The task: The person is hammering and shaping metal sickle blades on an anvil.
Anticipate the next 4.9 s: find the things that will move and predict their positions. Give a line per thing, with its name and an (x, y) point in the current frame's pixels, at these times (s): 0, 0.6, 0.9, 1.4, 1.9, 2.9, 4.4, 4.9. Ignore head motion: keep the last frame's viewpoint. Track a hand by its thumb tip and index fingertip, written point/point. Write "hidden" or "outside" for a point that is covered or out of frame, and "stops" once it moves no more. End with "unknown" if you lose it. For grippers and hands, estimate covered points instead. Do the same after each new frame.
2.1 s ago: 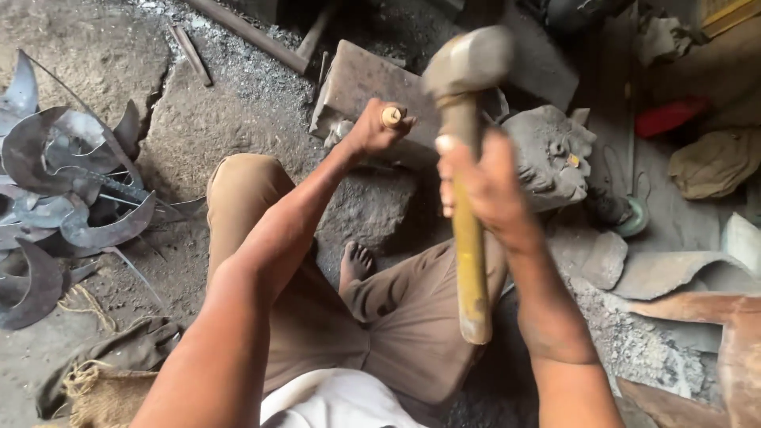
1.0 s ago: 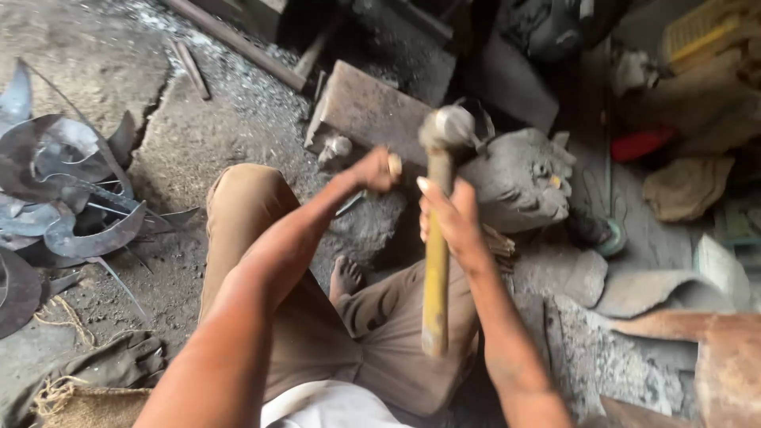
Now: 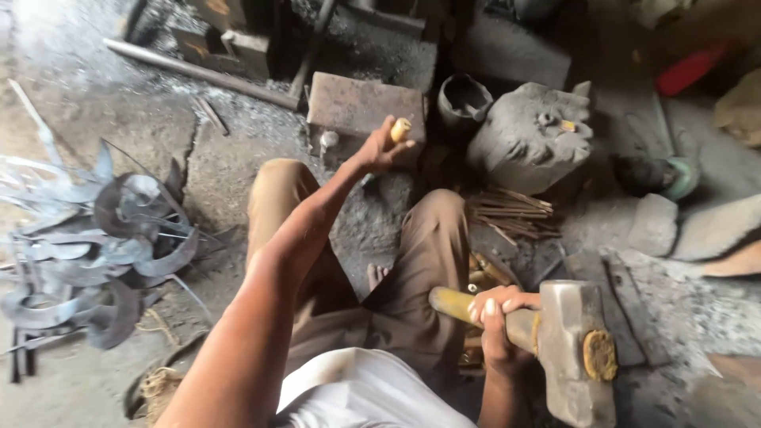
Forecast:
hammer with yellow handle: (533, 331) (541, 341) (541, 319) (496, 305) (461, 294) (582, 229) (476, 115) (399, 150)
sickle with wooden handle: (392, 145) (374, 182) (366, 188) (373, 186) (373, 186) (373, 186) (377, 189) (362, 204)
short grooved metal bar: (210, 115) (210, 115) (210, 115) (222, 104) (225, 110) (366, 103) (217, 128) (217, 128)
left hand: (410, 142)/(397, 129) (381, 157)/(379, 167) (372, 172)/(367, 177) (235, 113)/(216, 115) (223, 109)/(222, 108) (377, 121)/(376, 113) (388, 167)/(376, 164) (382, 164)/(374, 167)

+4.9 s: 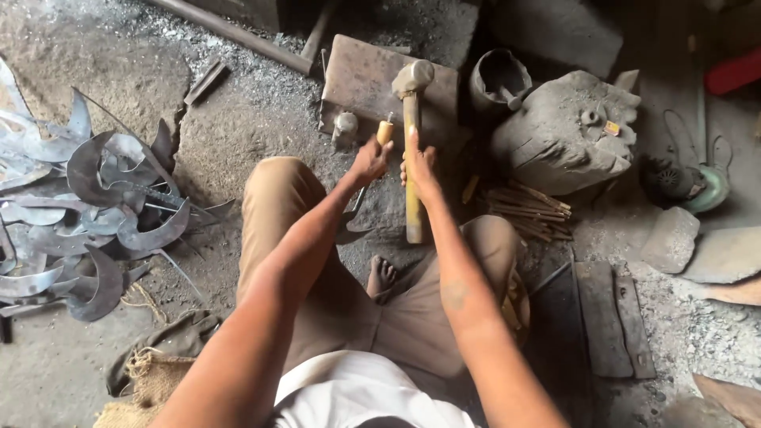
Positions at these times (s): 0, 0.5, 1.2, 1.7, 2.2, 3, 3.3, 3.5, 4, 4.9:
hammer with yellow handle: (411, 131) (410, 132) (414, 137) (412, 134) (447, 122) (407, 141) (421, 149) (446, 146) (499, 132) (466, 164)
sickle with wooden handle: (366, 184) (364, 196) (363, 193) (365, 174) (369, 156) (372, 154) (376, 159) (377, 135) (385, 141) (377, 136)
left hand: (391, 143)/(382, 144) (384, 135)/(370, 141) (381, 137)/(366, 139) (384, 125)/(370, 128) (382, 133)/(370, 136) (382, 136)/(374, 137) (397, 127)/(384, 131) (401, 112)/(394, 127) (404, 123)/(397, 130) (408, 116)/(392, 112)
right hand: (413, 130)/(406, 158) (412, 133)/(405, 158) (419, 145)/(409, 134) (417, 135)/(403, 159) (451, 144)/(426, 158) (407, 147)/(412, 168) (417, 153)/(420, 171) (429, 156)/(435, 179) (461, 168)/(463, 180) (439, 199)/(450, 202)

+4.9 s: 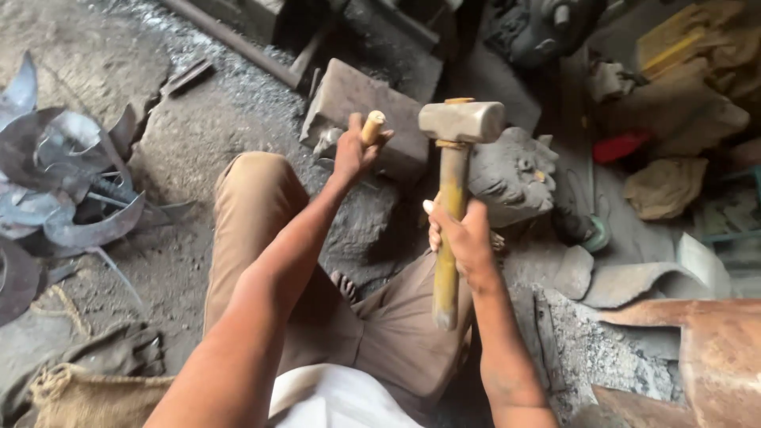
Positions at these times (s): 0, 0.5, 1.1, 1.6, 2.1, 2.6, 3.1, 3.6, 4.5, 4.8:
hammer with yellow handle: (453, 184) (661, 117) (431, 138) (401, 144) (418, 160) (415, 157) (418, 153) (445, 125) (486, 124) (416, 143)
sickle with wooden handle: (360, 152) (359, 203) (347, 197) (339, 202) (324, 139) (372, 119) (363, 145) (373, 142) (373, 131) (374, 130)
left hand: (388, 139)/(372, 134) (380, 145)/(371, 165) (372, 141)/(361, 164) (365, 145)/(353, 166) (323, 90)/(321, 101) (368, 147)/(357, 116) (358, 185)/(360, 194) (366, 173)/(363, 190) (366, 154)/(358, 176) (368, 154)/(362, 176)
right hand: (427, 211)/(435, 215) (622, 102)/(624, 107) (420, 141)/(422, 147) (385, 161)/(393, 164) (405, 169)/(412, 168) (402, 165)/(409, 164) (404, 162)/(415, 162) (432, 152)/(445, 150) (461, 126)/(465, 130) (406, 140)/(417, 142)

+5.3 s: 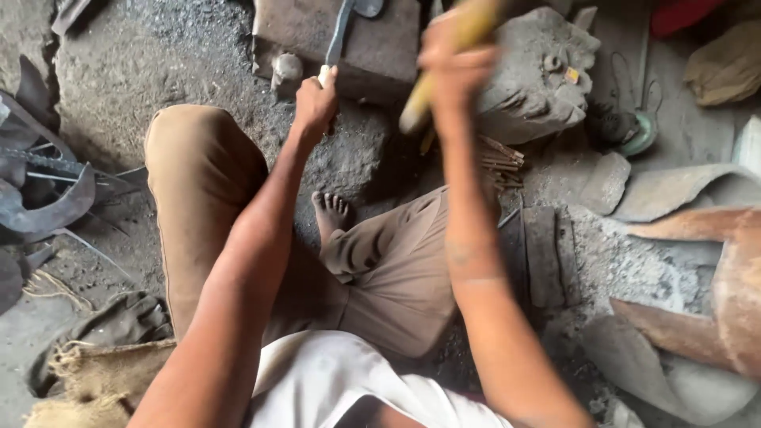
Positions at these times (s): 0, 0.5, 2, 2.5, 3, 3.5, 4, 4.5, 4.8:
hammer with yellow handle: (467, 30) (530, 37) (457, 110) (506, 87) (403, 132) (444, 80) (391, 71) (411, 101) (605, 63)
sickle with wooden handle: (339, 33) (342, 43) (398, 77) (409, 74) (395, 34) (345, 93) (350, 95) (333, 66) (338, 97)
left hand: (333, 67)/(332, 94) (336, 72)/(329, 95) (371, 89)/(352, 86) (370, 89)/(352, 90) (371, 75)/(357, 64) (348, 122)/(346, 146) (348, 121)/(351, 151) (328, 111)/(319, 125) (327, 124)/(327, 148)
right hand: (442, 22)/(449, 26) (444, 65)/(461, 61) (430, 133)/(445, 135) (430, 116)/(447, 111) (388, 152)/(400, 148) (410, 118)/(416, 124) (381, 98)/(390, 92) (391, 128)/(404, 125) (535, 78)/(554, 65)

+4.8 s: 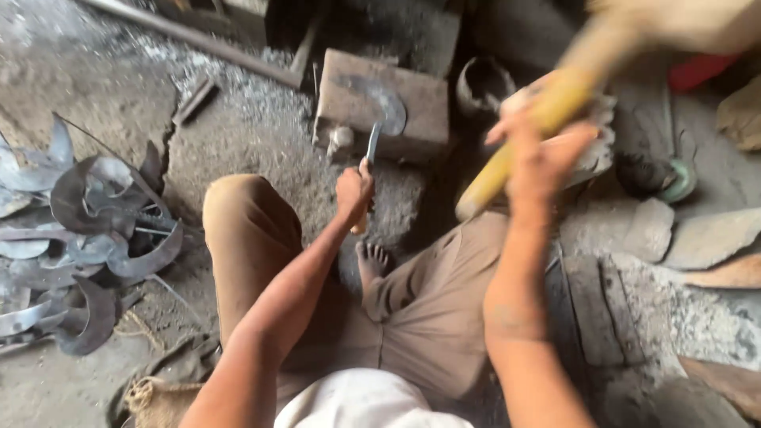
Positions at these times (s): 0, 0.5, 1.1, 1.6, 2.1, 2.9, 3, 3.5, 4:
hammer with yellow handle: (577, 83) (455, 123) (419, 136) (426, 130) (402, 152) (426, 158) (427, 163) (426, 189) (394, 166)
sickle with wooden handle: (375, 137) (370, 140) (358, 146) (359, 158) (358, 146) (355, 148) (346, 150) (308, 118) (335, 122)
left hand: (365, 159)/(365, 181) (359, 156)/(346, 170) (344, 160)/(333, 169) (352, 177)/(342, 193) (346, 162)/(336, 179) (345, 164)/(344, 189) (315, 156)/(327, 165) (215, 68)/(227, 69) (286, 75)/(290, 84)
right hand: (524, 99)/(537, 88) (430, 144)/(436, 150) (404, 166)/(424, 135) (407, 156)/(418, 155) (391, 183)/(404, 170) (417, 185)/(426, 182) (412, 183)/(426, 184) (410, 189)/(420, 196) (396, 165)/(415, 163)

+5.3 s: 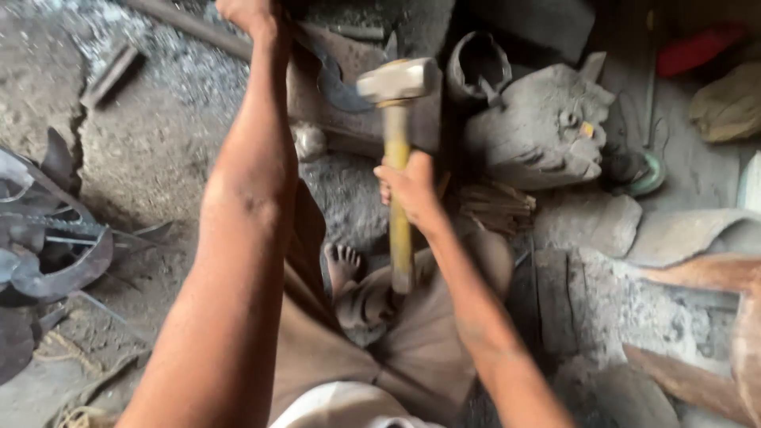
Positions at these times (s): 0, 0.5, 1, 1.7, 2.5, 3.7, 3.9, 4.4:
hammer with yellow handle: (397, 149) (381, 148) (463, 119) (425, 150) (573, 134) (576, 141) (435, 134) (512, 140)
sickle with wooden handle: hidden hidden hidden (295, 46) (286, 67) (286, 74) (287, 71) (287, 77)
right hand: (382, 174)/(391, 165) (418, 142)/(428, 147) (424, 145)/(449, 138) (405, 170)/(409, 175) (522, 129)/(519, 145) (500, 134)/(498, 147) (414, 168)/(429, 159) (478, 137)/(497, 131)

